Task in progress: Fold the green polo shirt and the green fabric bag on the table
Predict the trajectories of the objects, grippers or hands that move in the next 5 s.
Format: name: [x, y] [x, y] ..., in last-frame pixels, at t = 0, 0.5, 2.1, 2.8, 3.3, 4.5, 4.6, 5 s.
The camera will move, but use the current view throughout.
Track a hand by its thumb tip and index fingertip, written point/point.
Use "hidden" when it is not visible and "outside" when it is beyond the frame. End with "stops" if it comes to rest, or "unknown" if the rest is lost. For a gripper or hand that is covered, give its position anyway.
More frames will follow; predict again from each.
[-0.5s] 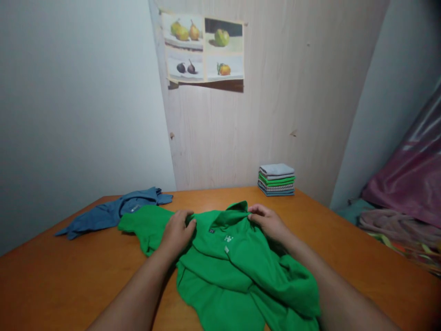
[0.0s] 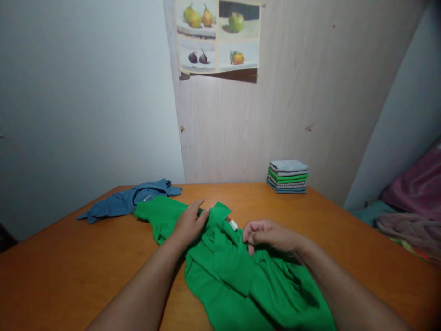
green polo shirt: [234, 268] [236, 277] [241, 265] [242, 279] [242, 279] [239, 283] stops
left hand: [209, 210]/[206, 200] [212, 217]/[207, 223] unknown
right hand: [248, 241]/[245, 242] [243, 255]/[238, 245] [262, 213]/[259, 203] [256, 224]/[249, 210] [254, 222]/[249, 216] [242, 234]/[235, 224] [243, 233]/[235, 229] [243, 233]/[239, 234]

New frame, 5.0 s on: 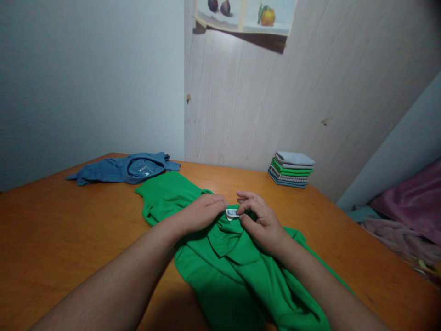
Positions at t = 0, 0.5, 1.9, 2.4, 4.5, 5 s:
green polo shirt: [232, 263] [232, 262] [232, 260] [232, 259] [230, 251] [231, 246]
left hand: [228, 206]/[225, 216] [229, 212]/[228, 217] [233, 213]/[227, 219] [232, 207]/[229, 219] [207, 197]/[211, 196] [207, 186]/[204, 182]
right hand: [241, 216]/[238, 217] [241, 217]/[238, 217] [241, 211]/[241, 214] [242, 213]/[242, 213] [253, 204]/[248, 201] [258, 201]/[255, 197]

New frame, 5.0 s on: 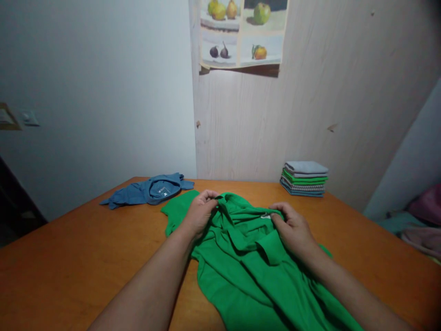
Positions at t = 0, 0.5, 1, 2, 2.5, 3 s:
green polo shirt: [252, 263] [251, 263] [250, 270] [253, 267] [252, 254] [249, 240]
left hand: [222, 202]/[219, 198] [221, 198]/[219, 199] [206, 190]/[210, 196] [213, 220]/[214, 214] [197, 188]/[196, 189] [204, 176]/[199, 173]
right hand: [273, 214]/[270, 211] [269, 216]/[269, 217] [280, 217]/[265, 227] [280, 224]/[279, 225] [288, 199]/[289, 203] [279, 174]/[281, 165]

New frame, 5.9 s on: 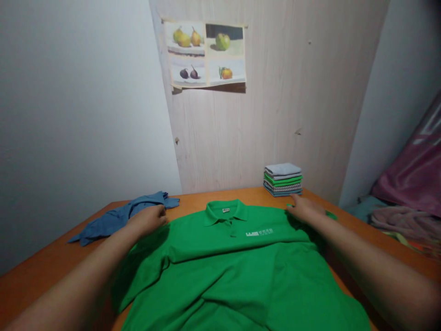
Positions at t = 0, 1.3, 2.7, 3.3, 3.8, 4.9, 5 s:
green polo shirt: [233, 265] [222, 248] [227, 257] [222, 256] [222, 256] [217, 255] [218, 259]
left hand: [167, 222]/[164, 220] [189, 223]/[184, 223] [174, 291]/[179, 296] [183, 244]/[178, 249] [168, 230]/[166, 242] [181, 258]/[181, 247] [182, 258]/[181, 247]
right hand: [280, 207]/[284, 199] [272, 209]/[275, 210] [322, 271]/[313, 248] [285, 246]/[280, 231] [220, 226]/[222, 206] [225, 215]/[229, 208] [231, 220]/[235, 212]

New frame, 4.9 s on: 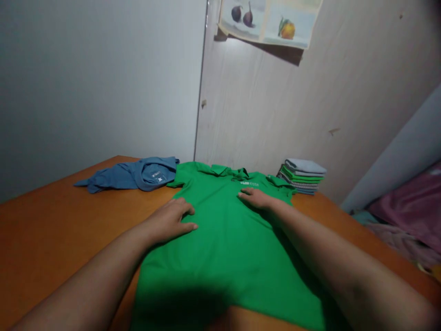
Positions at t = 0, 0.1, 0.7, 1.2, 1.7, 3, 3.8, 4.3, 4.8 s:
green polo shirt: [224, 232] [224, 235] [231, 234] [236, 251] [235, 245] [235, 245] [235, 245] [235, 238] hidden
left hand: [196, 228]/[194, 217] [197, 228]/[194, 216] [198, 226]/[195, 216] [197, 225]/[194, 218] [195, 226]/[193, 214] [199, 226]/[193, 215] [189, 213]/[189, 213] [179, 194]/[176, 194] unknown
right hand: [238, 196]/[240, 191] [245, 202]/[247, 196] [241, 309]/[219, 262] outside [252, 284]/[247, 248] [252, 245]/[253, 225] [273, 225]/[273, 214] [258, 228]/[259, 217] [258, 229]/[258, 217]

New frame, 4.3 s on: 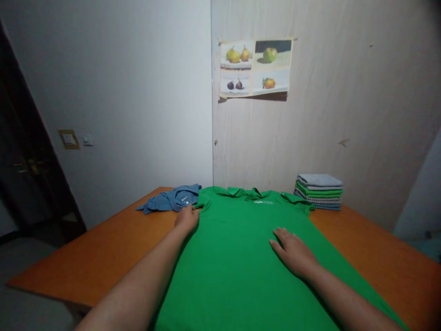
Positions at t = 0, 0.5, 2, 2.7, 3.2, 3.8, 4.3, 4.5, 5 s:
right hand: [271, 242]/[273, 233] [271, 243]/[273, 233] [271, 242]/[272, 233] [278, 238]/[283, 231] [269, 235]/[271, 225] [264, 211]/[265, 208] [252, 199]/[249, 193] [251, 196]/[250, 192] [242, 216]/[243, 210]

